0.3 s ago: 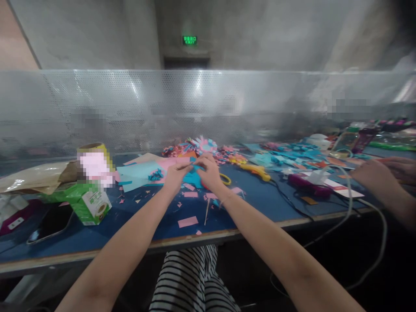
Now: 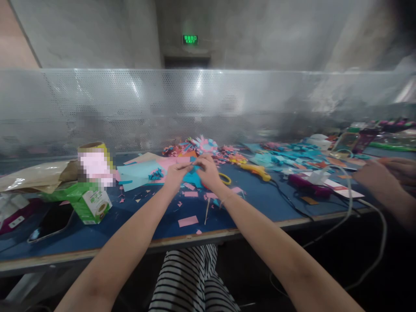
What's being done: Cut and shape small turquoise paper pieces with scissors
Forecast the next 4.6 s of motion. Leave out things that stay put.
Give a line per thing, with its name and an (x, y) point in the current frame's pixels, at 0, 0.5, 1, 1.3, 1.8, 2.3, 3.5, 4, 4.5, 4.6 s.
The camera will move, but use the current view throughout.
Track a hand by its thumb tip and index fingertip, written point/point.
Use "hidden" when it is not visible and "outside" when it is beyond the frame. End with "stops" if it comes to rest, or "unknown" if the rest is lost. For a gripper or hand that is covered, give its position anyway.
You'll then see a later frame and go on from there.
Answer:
left hand: (193, 168)/(193, 163) (191, 166)/(190, 164) (192, 167)/(190, 165) (192, 167)/(190, 165) (193, 167)/(192, 161) (193, 167)/(192, 162) (191, 165)/(191, 164) (191, 165)/(191, 167) (194, 168)/(194, 170) (194, 168)/(194, 171)

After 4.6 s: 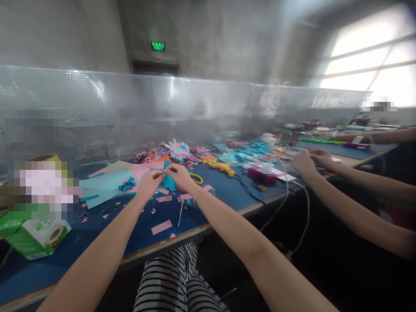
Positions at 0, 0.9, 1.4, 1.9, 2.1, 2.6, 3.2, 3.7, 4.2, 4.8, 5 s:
right hand: (165, 171)/(166, 173) (168, 171)/(171, 174) (164, 178)/(159, 177) (174, 168)/(165, 164) (172, 169)/(164, 168) (171, 172)/(165, 171) (170, 174)/(167, 173) (169, 174)/(164, 173) (168, 174)/(165, 173) stops

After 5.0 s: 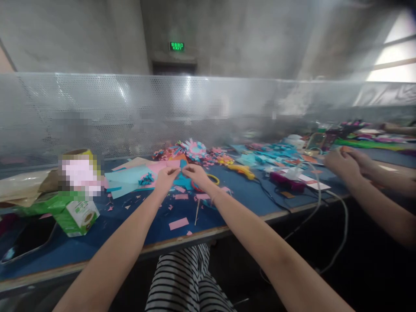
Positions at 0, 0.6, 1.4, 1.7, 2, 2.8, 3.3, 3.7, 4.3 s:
turquoise paper piece: (183, 166) (183, 167) (176, 171) stops
left hand: (180, 170)/(180, 170) (181, 173)/(179, 175) (175, 166)/(171, 168) (176, 170)/(173, 171) (179, 173)/(175, 174) (177, 172)/(173, 178) (176, 171)/(173, 178) (177, 173)/(176, 180) (178, 171)/(176, 175)
right hand: (182, 171)/(183, 172) (182, 173)/(183, 173) (174, 177)/(179, 182) (177, 179)/(176, 180) (177, 175)/(178, 178) (176, 175)/(178, 179) (179, 174)/(181, 177) (180, 172)/(181, 175) (179, 171)/(178, 170)

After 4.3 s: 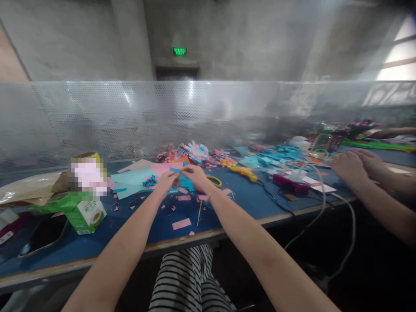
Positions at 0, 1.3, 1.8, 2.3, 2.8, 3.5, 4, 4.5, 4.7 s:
left hand: (181, 172)/(179, 177) (180, 171)/(177, 173) (180, 172)/(177, 175) (181, 173)/(178, 173) (179, 174)/(178, 172) (177, 174)/(176, 172) (176, 174)/(174, 175) stops

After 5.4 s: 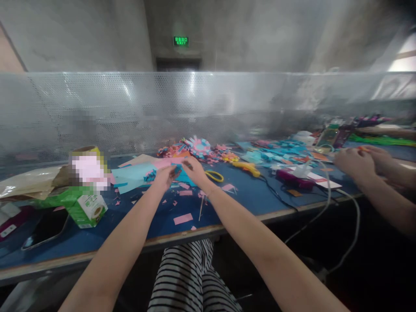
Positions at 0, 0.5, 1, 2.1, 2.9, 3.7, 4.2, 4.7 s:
right hand: (183, 165)/(180, 164) (180, 165)/(182, 168) (181, 166)/(185, 170) (178, 168)/(181, 170) (179, 168)/(183, 171) (180, 166)/(182, 166) (181, 168)/(182, 168) (180, 166)/(185, 171)

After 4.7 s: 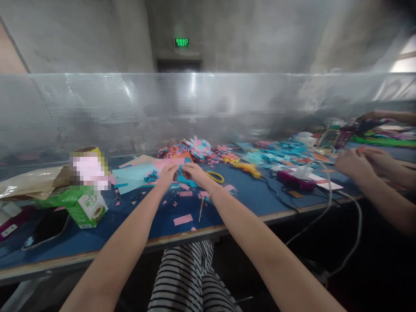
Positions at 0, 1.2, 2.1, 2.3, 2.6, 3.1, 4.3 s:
left hand: (179, 166)/(177, 172) (183, 170)/(179, 170) stops
right hand: (180, 167)/(185, 172) (188, 169)/(184, 166) (185, 172)/(183, 170) (185, 172)/(183, 171) (186, 174)/(184, 174) (187, 172)/(186, 171) (186, 169)/(186, 168)

